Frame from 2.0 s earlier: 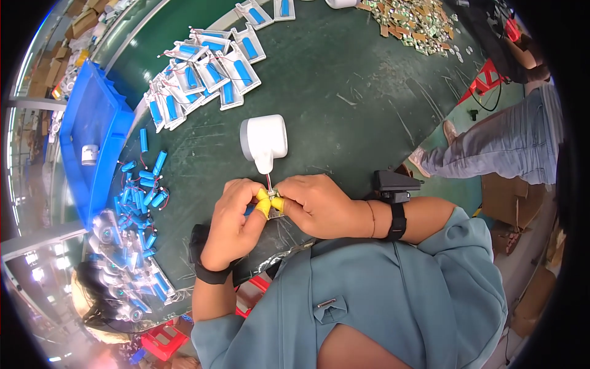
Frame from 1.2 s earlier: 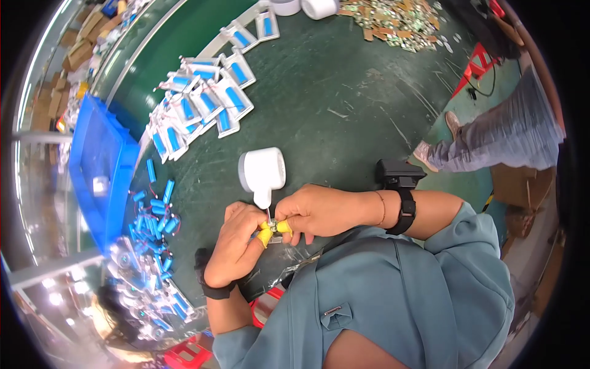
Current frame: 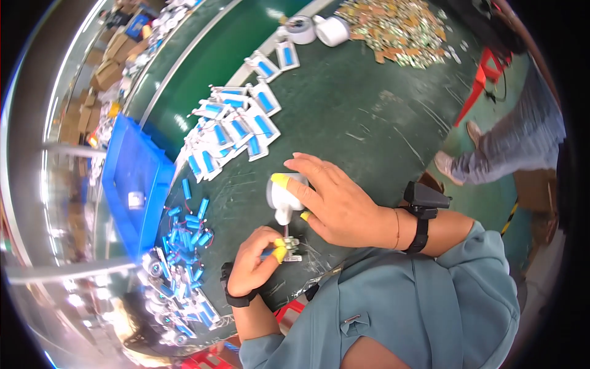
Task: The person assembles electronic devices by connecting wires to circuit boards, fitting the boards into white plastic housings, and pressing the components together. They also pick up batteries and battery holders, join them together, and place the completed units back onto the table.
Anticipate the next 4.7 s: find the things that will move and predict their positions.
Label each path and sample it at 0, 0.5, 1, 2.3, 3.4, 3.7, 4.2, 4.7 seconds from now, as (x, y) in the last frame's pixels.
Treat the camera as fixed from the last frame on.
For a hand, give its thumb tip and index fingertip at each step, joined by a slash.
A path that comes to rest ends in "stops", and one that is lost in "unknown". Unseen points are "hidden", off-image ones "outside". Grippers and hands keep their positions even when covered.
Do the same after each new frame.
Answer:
white round device housing with wired circuit board: (287, 193) (313, 197) (270, 238) hidden hidden hidden hidden hidden
white battery holder with blue battery: (278, 253) (281, 251) (274, 266) hidden hidden hidden hidden hidden
white round device housing with wired circuit board: (301, 30) (301, 30) (301, 30) (301, 30) (300, 32) (321, 82) (335, 146) (336, 146)
white battery holder with blue battery: (263, 125) (263, 125) (263, 125) (263, 125) (263, 125) (272, 132) (281, 269) (267, 276)
white round device housing with wired circuit board: (333, 30) (333, 30) (333, 30) (333, 30) (333, 37) (341, 49) (362, 83) (362, 91)
white battery holder with blue battery: (288, 55) (288, 55) (288, 55) (288, 55) (288, 55) (309, 121) (311, 149) (307, 158)
left hand: (276, 251)/(280, 241) (323, 255)/(320, 237) (264, 248)/(268, 238) (215, 228)/(205, 216) (285, 201)/(268, 179) (281, 149)/(266, 132) (262, 261)/(264, 253) (265, 278)/(259, 266)
right hand: (312, 206)/(290, 180) (333, 211)/(307, 175) (335, 209)/(312, 174) (331, 204)/(308, 184) (303, 46)/(314, 23) (332, 96)/(324, 64) (366, 140)/(331, 147) (377, 195)/(364, 181)

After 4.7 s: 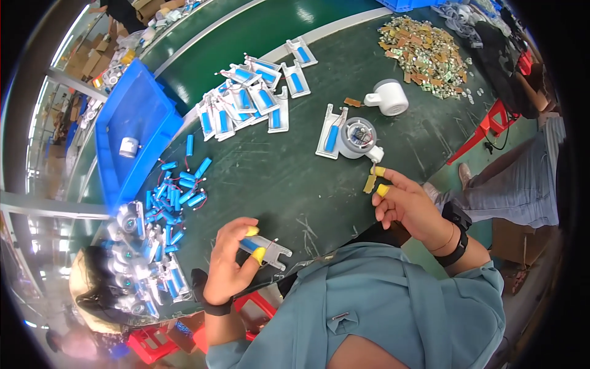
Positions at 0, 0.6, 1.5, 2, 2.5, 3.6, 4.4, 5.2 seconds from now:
white round device housing with wired circuit board: (357, 137) (355, 145) (301, 160) (298, 160) (294, 157) (296, 160) (294, 163) (294, 166)
white battery holder with blue battery: (261, 249) (275, 243) (296, 214) (292, 215) (292, 222) (283, 223) (288, 226) (282, 224)
left hand: (255, 252)/(255, 236) (267, 246)/(278, 232) (290, 219)/(288, 194) (290, 215)/(286, 194) (286, 212)/(291, 205) (288, 219)/(288, 207) (294, 226)/(295, 213) (284, 228)/(288, 213)
right hand: (383, 189)/(371, 176) (365, 186)/(356, 188) (302, 202)/(300, 205) (302, 201)/(297, 201) (304, 196)/(297, 200) (311, 213)/(308, 213) (314, 217)/(310, 218) (310, 224)/(304, 226)

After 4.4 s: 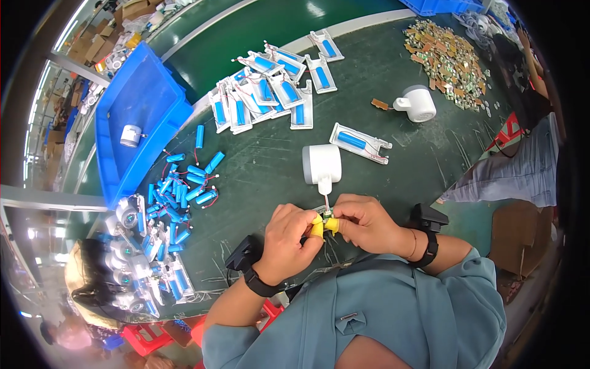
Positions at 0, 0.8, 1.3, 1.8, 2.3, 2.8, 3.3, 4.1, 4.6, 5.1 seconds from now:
white round device housing with wired circuit board: (322, 164) (318, 167) (319, 171) (332, 172) (337, 171) (312, 178) (114, 238) hidden hidden hidden
white battery holder with blue battery: (310, 231) (302, 228) (310, 231) (306, 232) (306, 232) (305, 217) (102, 258) hidden hidden hidden
left hand: (314, 230)/(318, 218) (304, 232)/(310, 217) (307, 235)/(317, 221) (325, 240)/(328, 228) (331, 239)/(331, 227) (297, 207)/(297, 194) (86, 248)/(85, 240) (215, 236)/(220, 226) (329, 220)/(338, 208) (340, 214)/(347, 200)
right hand: (336, 222)/(331, 223) (331, 229)/(325, 231) (329, 229)/(324, 237) (355, 225)/(353, 236) (369, 213)/(369, 228) (370, 200)/(365, 213) (365, 202)/(359, 211) (352, 211)/(346, 223) (383, 177)/(377, 175) (383, 115)/(382, 107)

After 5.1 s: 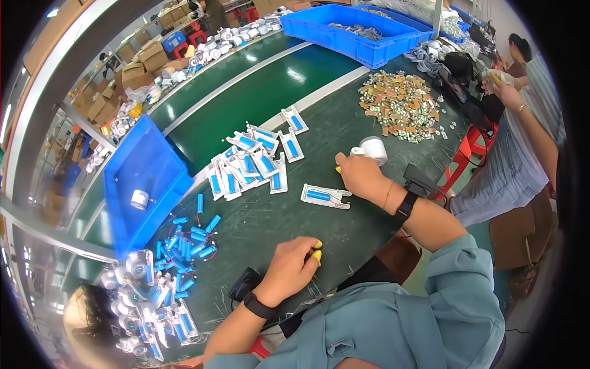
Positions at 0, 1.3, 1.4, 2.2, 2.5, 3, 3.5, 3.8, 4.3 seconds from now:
white round device housing with wired circuit board: (372, 150) (305, 212) (305, 212) (305, 212) (306, 214) (307, 216) (308, 219) stops
white battery holder with blue battery: (323, 196) (290, 272) (290, 271) (292, 267) (291, 267) (295, 267) stops
left hand: (315, 255)/(320, 244) (293, 274)/(293, 262) (296, 273)/(295, 261) (294, 267)/(297, 257) (298, 269)/(298, 256) (299, 271)/(303, 256) (304, 270)/(304, 259) (306, 273)/(307, 262) (300, 273)/(303, 262)
right hand: (346, 170)/(344, 163) (318, 251)/(306, 249) (317, 254)/(306, 251) (317, 258)/(310, 259) (317, 262)/(313, 264) (320, 263)/(316, 260) stops

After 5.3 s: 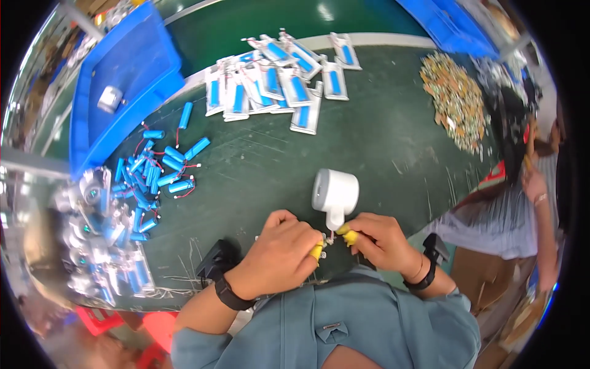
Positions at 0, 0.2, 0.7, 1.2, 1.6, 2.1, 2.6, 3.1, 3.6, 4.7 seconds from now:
white round device housing with wired circuit board: (336, 193) (344, 195) (344, 186) (118, 214) hidden hidden hidden hidden hidden hidden
white battery holder with blue battery: (293, 246) (292, 249) (321, 257) (99, 256) hidden hidden hidden hidden hidden hidden
left hand: (311, 253)/(319, 242) (320, 258)/(323, 245) (322, 254)/(328, 242) (79, 243)/(83, 229) (45, 218)/(45, 210) (200, 214)/(199, 192) (355, 199)/(351, 171) (369, 231)/(375, 193) (354, 221)/(352, 187) (326, 148)/(318, 154)
right hand: (355, 235)/(344, 232) (364, 238)/(353, 233) (369, 227)/(360, 229) (359, 223)/(350, 224) (360, 224)/(349, 224) (341, 211)/(330, 215) (293, 81)/(288, 91) (325, 77)/(317, 76) (283, 94)/(281, 91) (290, 91)/(279, 102)

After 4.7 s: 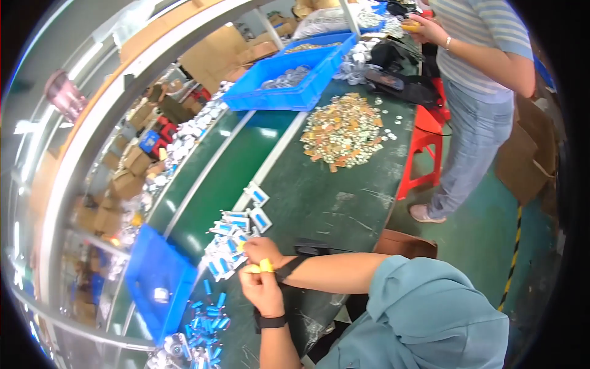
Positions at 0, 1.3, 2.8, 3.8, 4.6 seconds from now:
left hand: (263, 265)/(261, 270) (265, 269)/(268, 273) (211, 285)/(216, 276) (240, 274)/(243, 269) (254, 275)/(253, 264)
right hand: (243, 246)/(243, 254) (274, 267)/(273, 272) (268, 339)/(248, 316) (264, 339)/(268, 331) (246, 299)/(256, 303)

